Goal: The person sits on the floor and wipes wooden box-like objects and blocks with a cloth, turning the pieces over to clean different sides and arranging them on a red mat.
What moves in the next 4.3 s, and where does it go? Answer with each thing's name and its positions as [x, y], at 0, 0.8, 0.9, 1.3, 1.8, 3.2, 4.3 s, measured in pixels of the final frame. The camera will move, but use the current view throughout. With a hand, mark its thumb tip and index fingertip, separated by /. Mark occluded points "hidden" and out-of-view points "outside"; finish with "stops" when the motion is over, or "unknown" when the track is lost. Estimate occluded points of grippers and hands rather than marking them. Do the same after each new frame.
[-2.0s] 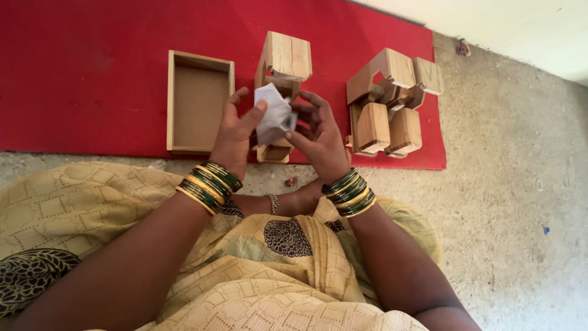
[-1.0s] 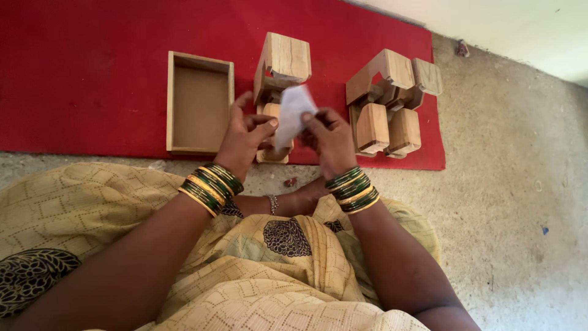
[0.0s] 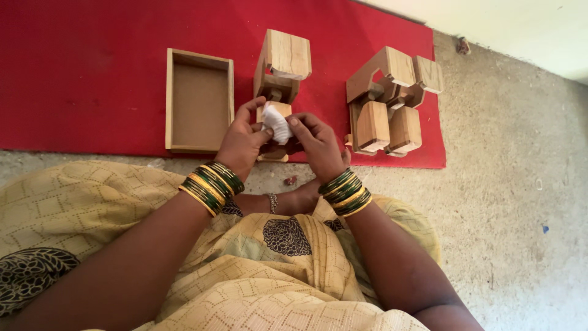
left hand: [271, 130]/[265, 101] [279, 127]/[276, 122] [276, 127]/[269, 124] [274, 126]/[268, 122] [270, 124]/[276, 119] [268, 126]/[267, 110] [267, 124]/[260, 114]
right hand: [294, 123]/[286, 121] [294, 126]/[302, 114] [290, 129]/[302, 122] [300, 123]/[301, 120] [275, 144]/[284, 129] [289, 134]/[292, 117] [284, 139]/[282, 125]

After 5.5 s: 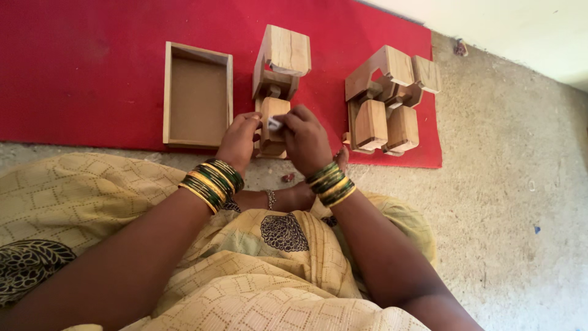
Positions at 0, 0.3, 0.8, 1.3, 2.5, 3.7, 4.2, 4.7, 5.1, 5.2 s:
small white cloth: [275, 123] [276, 112] [266, 110] [279, 103] [298, 114] [288, 153] [270, 158] [261, 140] [254, 120] [256, 115]
left hand: [253, 118]/[262, 118] [256, 118]/[265, 117] [257, 118]/[265, 118] [259, 121]/[267, 121] [266, 126]/[271, 123] [254, 113]/[267, 123] [239, 111]/[255, 125] [261, 129]/[266, 125] [256, 123]/[253, 109] [260, 117]/[254, 103]
right hand: [285, 126]/[279, 119] [283, 118]/[279, 105] [276, 118]/[271, 105] [279, 109]/[283, 105] [298, 118]/[301, 116] [284, 161]/[290, 157] [273, 165]/[273, 161] [270, 143]/[269, 135] [272, 142]/[283, 109] [272, 148]/[283, 111]

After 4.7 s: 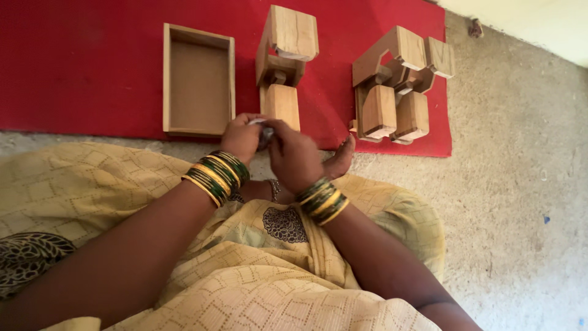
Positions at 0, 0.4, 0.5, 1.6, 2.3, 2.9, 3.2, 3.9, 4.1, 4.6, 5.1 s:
small white cloth: [263, 131] [256, 110] [257, 105] [272, 144] [335, 147] [358, 162] [360, 206] [323, 202] [314, 213] [306, 193] [299, 92]
left hand: [263, 119]/[268, 115] [257, 113]/[255, 99] [261, 107]/[255, 92] [269, 149]/[272, 145] [275, 214]/[276, 204] [273, 220]/[278, 198] [304, 206]/[299, 182] [291, 195]/[297, 172] [298, 200]/[303, 185] [300, 212]/[295, 199] [275, 146]/[257, 113]
right hand: [272, 134]/[270, 126] [274, 132]/[285, 99] [274, 139]/[285, 101] [273, 152]/[276, 127] [339, 135]/[334, 118] [358, 157]/[362, 147] [358, 209]/[356, 202] [327, 201]/[321, 201] [313, 216]/[308, 205] [307, 189]/[300, 185] [298, 88]/[298, 81]

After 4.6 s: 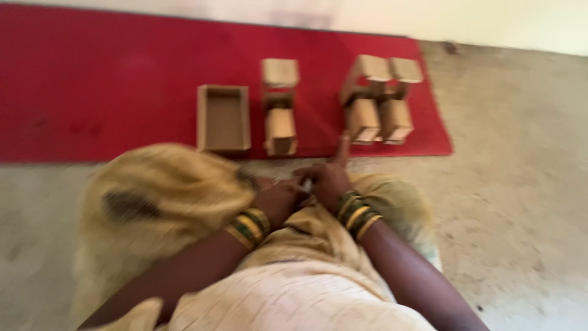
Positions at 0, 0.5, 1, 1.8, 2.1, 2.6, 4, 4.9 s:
small white cloth: [307, 185] [295, 115] [294, 111] [280, 99] [281, 97] [280, 97] hidden [273, 108]
left hand: [305, 202]/[301, 194] [281, 156]/[266, 136] [282, 156]/[269, 139] stops
right hand: [307, 181]/[300, 178] [293, 112]/[293, 108] [288, 112]/[283, 105] [281, 104]/[281, 101] [285, 108]/[281, 98] [277, 105]/[278, 101] [269, 108]/[277, 102] [270, 111]/[280, 92]

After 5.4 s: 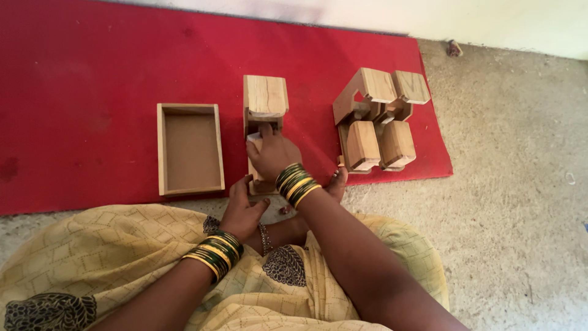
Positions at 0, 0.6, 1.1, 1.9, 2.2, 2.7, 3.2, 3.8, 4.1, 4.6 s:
small white cloth: [254, 139] [254, 134] [247, 144] [252, 138] [255, 135] [254, 138] [263, 163] [275, 194] [283, 147] [277, 139]
right hand: [249, 143]/[264, 125] [243, 147]/[246, 133] [250, 145]/[251, 135] [243, 146]/[249, 140] [244, 147]/[249, 139] [247, 140]/[258, 146] [254, 134]/[267, 143] [278, 181]/[278, 180] [283, 160]/[279, 144] [280, 148]/[279, 136]

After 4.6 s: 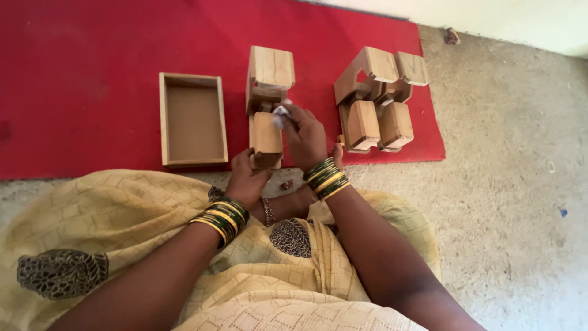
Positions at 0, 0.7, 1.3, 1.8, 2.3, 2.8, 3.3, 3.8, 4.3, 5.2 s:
small white cloth: [281, 114] [281, 62] [297, 85] [275, 93] [267, 90] [268, 105] [281, 121] hidden hidden [281, 137]
left hand: [270, 169]/[251, 147] [272, 170]/[251, 147] [271, 170]/[250, 149] [273, 168]/[251, 146] [274, 169]/[251, 148] [274, 166]/[252, 145] [279, 172]/[255, 150] [278, 169]/[254, 150] [277, 172]/[253, 150] [259, 145]/[257, 144]
right hand: [284, 123]/[282, 111] [278, 92]/[268, 73] [299, 62]/[285, 58] [279, 103]/[279, 94] [247, 115]/[258, 98] [272, 102]/[272, 107] [288, 115]/[276, 117] [279, 121]/[285, 128] [286, 118]/[289, 138] [267, 148]/[283, 122]

